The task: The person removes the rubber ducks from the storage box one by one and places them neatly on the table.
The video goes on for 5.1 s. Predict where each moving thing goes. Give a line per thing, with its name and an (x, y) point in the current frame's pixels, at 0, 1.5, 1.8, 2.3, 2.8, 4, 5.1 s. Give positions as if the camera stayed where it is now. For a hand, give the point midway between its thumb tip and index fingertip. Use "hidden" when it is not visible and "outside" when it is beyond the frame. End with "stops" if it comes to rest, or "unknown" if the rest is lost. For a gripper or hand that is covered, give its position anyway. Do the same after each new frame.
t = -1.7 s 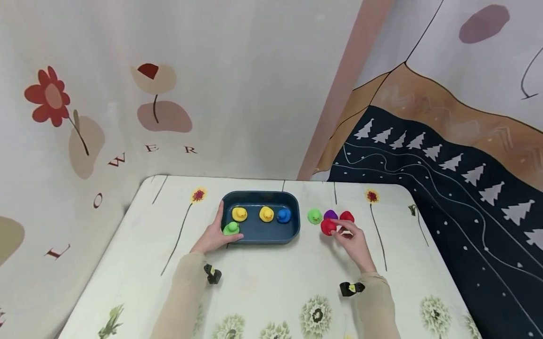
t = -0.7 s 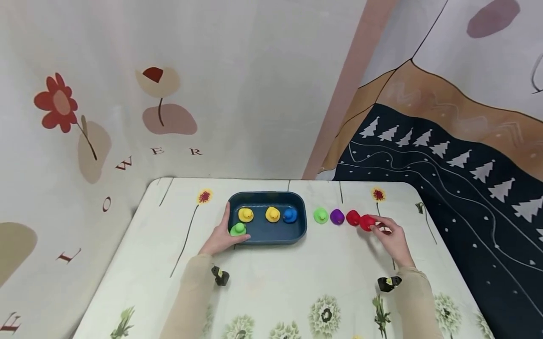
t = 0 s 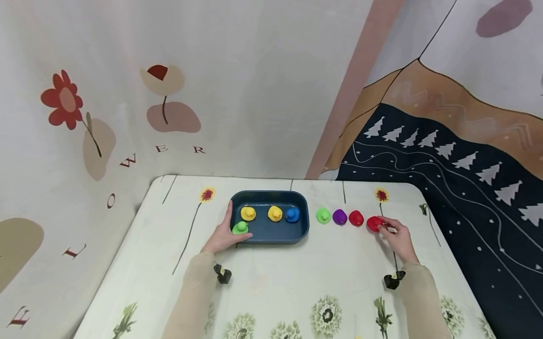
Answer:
right hand: (373, 221) (371, 218) (372, 218) (372, 211) (347, 215) (296, 216) (280, 209)

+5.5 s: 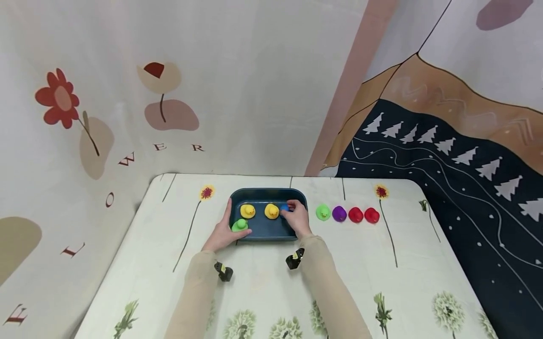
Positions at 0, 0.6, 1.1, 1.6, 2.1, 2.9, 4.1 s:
blue rubber duck: (285, 209) (280, 214) (277, 215) (280, 216) (291, 216) (313, 220) (325, 232)
right hand: (277, 206) (271, 213) (268, 212) (272, 213) (285, 213) (308, 217) (320, 229)

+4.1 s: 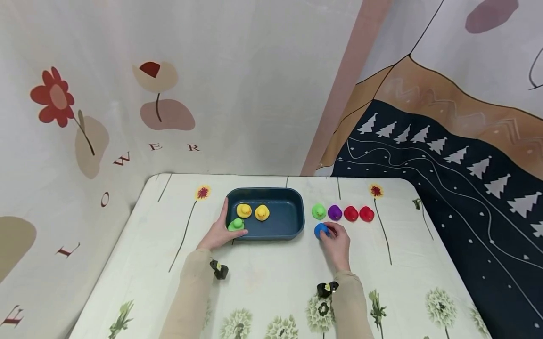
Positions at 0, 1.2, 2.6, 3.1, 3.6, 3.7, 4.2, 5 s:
right hand: (316, 228) (313, 220) (265, 219) (254, 214) (254, 212) (254, 212) (251, 219) (250, 223)

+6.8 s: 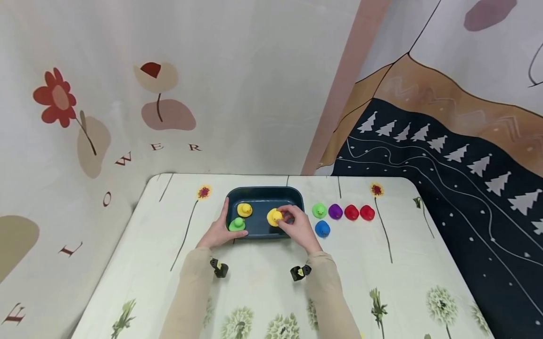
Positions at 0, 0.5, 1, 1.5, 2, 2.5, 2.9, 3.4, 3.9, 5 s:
yellow rubber duck: (274, 218) (283, 218) (292, 218) (302, 218) (315, 217) (325, 219) (334, 223) (337, 228) stops
right hand: (269, 217) (279, 217) (289, 217) (299, 218) (311, 217) (322, 219) (331, 222) (334, 227) stops

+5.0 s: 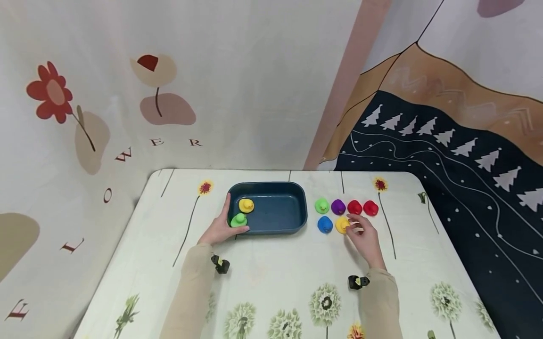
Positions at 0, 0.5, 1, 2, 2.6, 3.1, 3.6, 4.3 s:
right hand: (340, 222) (330, 219) (313, 219) (268, 225) (250, 224) (241, 221) (233, 218) (234, 224)

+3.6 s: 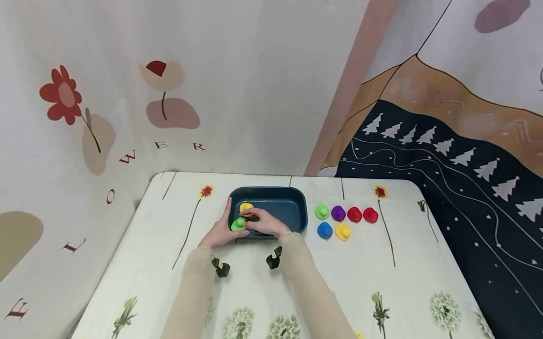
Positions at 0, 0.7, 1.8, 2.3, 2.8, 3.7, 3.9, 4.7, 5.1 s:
green rubber duck: (238, 224) (239, 227) (253, 220) (265, 218) (273, 218) (293, 220) (297, 220) (320, 225) (329, 225)
right hand: (234, 221) (235, 228) (246, 219) (260, 218) (269, 218) (289, 220) (294, 221) (316, 225) (327, 225)

